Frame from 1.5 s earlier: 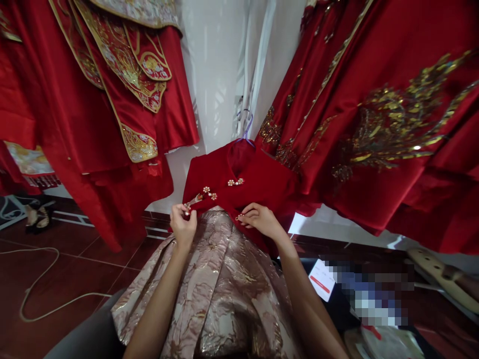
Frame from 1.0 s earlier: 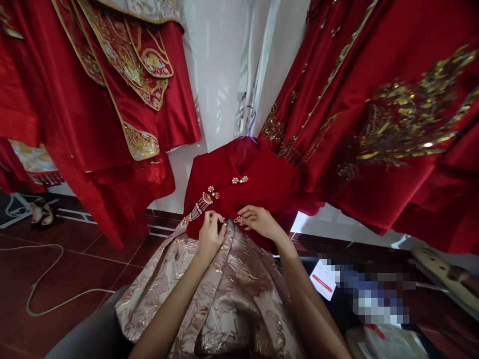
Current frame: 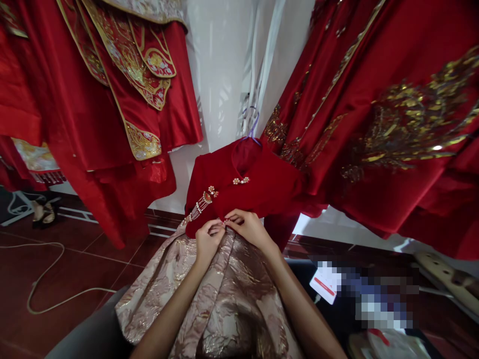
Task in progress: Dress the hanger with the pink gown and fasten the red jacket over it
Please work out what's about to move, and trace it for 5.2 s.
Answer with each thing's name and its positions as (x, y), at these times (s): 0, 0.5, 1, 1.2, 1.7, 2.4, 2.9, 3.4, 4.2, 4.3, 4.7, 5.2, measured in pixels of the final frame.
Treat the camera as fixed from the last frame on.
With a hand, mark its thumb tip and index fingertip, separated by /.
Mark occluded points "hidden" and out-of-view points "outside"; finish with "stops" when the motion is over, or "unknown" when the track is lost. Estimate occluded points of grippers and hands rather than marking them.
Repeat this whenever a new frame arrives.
red velvet jacket: (243, 190) (244, 190) (245, 191) (244, 192) (244, 191) (243, 192) (246, 192) (247, 193) (253, 190) (249, 198) (243, 162) (242, 165)
left hand: (225, 228)/(223, 224) (226, 228)/(225, 223) (225, 230)/(225, 227) (217, 229)/(218, 223) (222, 230)/(222, 225) (226, 230)/(222, 228) (215, 197)/(217, 197) (220, 194)/(222, 197) (246, 184)/(247, 187) (245, 184)/(248, 186) (218, 166)/(224, 152) unknown
right hand: (228, 223)/(225, 219) (229, 222)/(226, 219) (228, 223)/(226, 219) (231, 237)/(228, 215) (236, 230)/(232, 220) (229, 226)/(226, 225) (242, 228)/(241, 225) (241, 232)/(240, 228) (253, 215)/(251, 212) (252, 197)/(250, 194) (240, 167)/(263, 166) (273, 172)/(287, 172)

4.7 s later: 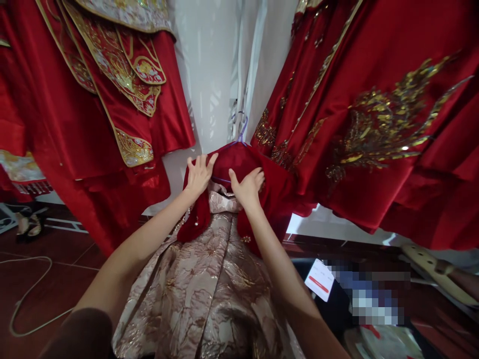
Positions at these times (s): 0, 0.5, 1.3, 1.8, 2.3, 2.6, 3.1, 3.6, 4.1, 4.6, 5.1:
red velvet jacket: (234, 165) (233, 168) (228, 191) (228, 191) (228, 191) (228, 191) (228, 191) (228, 191) (228, 191) (228, 191) (179, 213)
pink brocade gown: (212, 274) (212, 274) (216, 268) (213, 267) (214, 267) (213, 271) (215, 269) (217, 266) stops
right hand: (230, 170)/(253, 168) (262, 174)/(276, 173) (272, 165)/(274, 169) (287, 181)/(289, 186) (284, 198)/(283, 201) (299, 190)/(297, 196) (272, 158)/(273, 162) stops

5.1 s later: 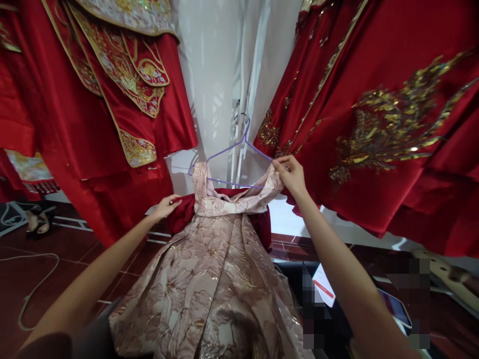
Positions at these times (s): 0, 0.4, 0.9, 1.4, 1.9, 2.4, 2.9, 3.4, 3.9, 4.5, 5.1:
red velvet jacket: (181, 214) (218, 176) (221, 178) (226, 176) (234, 176) (238, 178) (235, 174) (235, 189) (236, 192) stops
pink brocade gown: (217, 269) (218, 271) (211, 294) stops
left hand: (184, 203)/(184, 201) (206, 145)/(204, 145) (226, 162)/(222, 161) (218, 167)/(210, 168) (219, 170)/(214, 170) (222, 173)/(218, 171) (217, 177)/(215, 174) (234, 191)/(231, 182) (235, 196)/(238, 191) (238, 195)/(237, 198) (229, 187)/(237, 193)
right hand: (274, 163)/(276, 164) (274, 164)/(275, 165) (269, 169)/(277, 175) (258, 161)/(265, 153) (308, 176)/(312, 166) (274, 165)/(277, 171) (249, 188)/(255, 183) (237, 189)/(240, 184) (241, 191)/(238, 184) (243, 192)/(240, 179) (248, 210)/(257, 188)

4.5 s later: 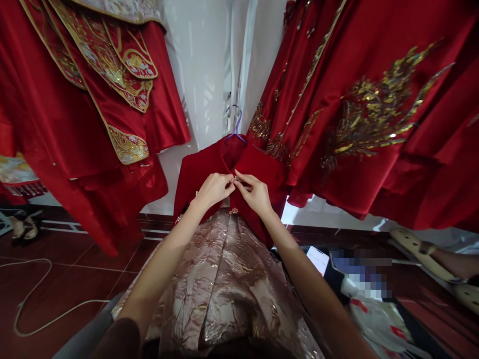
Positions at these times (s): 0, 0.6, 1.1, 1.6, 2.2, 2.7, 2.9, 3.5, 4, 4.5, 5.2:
left hand: (233, 186)/(233, 188) (225, 179)/(232, 184) (218, 202)/(215, 199) (216, 200)/(212, 196) (204, 193)/(202, 190) (203, 192)/(203, 189) (203, 192)/(204, 189) (206, 218)/(208, 209) (208, 220)/(202, 211) (214, 224)/(213, 219) (215, 226)/(213, 220)
right hand: (239, 183)/(235, 170) (244, 199)/(251, 178) (231, 209)/(227, 203) (227, 209)/(227, 199) (210, 192)/(213, 183) (208, 188)/(207, 181) (208, 187)/(210, 182) (227, 215)/(226, 211) (225, 224)/(227, 218) (231, 216)/(232, 215) (219, 223)/(209, 218)

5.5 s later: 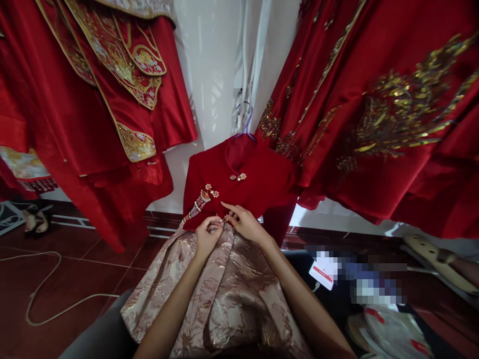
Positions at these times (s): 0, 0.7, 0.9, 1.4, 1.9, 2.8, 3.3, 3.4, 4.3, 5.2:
red velvet jacket: (241, 189) (241, 189) (241, 189) (240, 189) (240, 189) (241, 189) (241, 189) (241, 188) (247, 190) (241, 162)
left hand: (224, 225)/(222, 220) (223, 225)/(221, 219) (221, 225)/(220, 218) (219, 224)/(215, 217) (222, 224)/(220, 220) (214, 197)/(217, 202) (215, 191)/(215, 192) (216, 190)/(216, 192) (244, 181)/(243, 180) (209, 164)/(207, 141)
right hand: (230, 218)/(222, 201) (226, 219)/(218, 212) (225, 218)/(217, 210) (224, 220)/(219, 210) (229, 216)/(226, 214) (234, 222)/(236, 215) (235, 221)/(237, 215) (235, 221)/(237, 215) (258, 225)/(256, 222) (245, 165)/(268, 161)

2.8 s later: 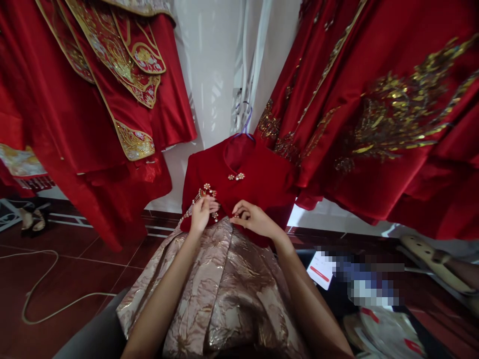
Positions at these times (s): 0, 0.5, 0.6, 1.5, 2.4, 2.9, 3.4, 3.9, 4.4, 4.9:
red velvet jacket: (239, 189) (239, 189) (240, 188) (246, 190) (241, 161) (235, 164) (236, 183) (263, 216) stops
pink brocade gown: (220, 283) (220, 283) (220, 283) (220, 283) (220, 283) (220, 283) (220, 283) (225, 259) (223, 262) (223, 266)
left hand: (212, 197)/(215, 202) (213, 190)/(214, 191) (214, 189)/(214, 192) (242, 181)/(241, 180) (208, 163)/(206, 141) (189, 157)/(190, 154) unknown
right hand: (232, 222)/(234, 215) (233, 221)/(235, 215) (233, 221)/(235, 215) (256, 225)/(254, 222) (244, 165)/(267, 161) (260, 159)/(278, 161) (272, 173)/(276, 176) (279, 162)/(282, 164) (298, 175)/(301, 178) (300, 191)/(300, 191)

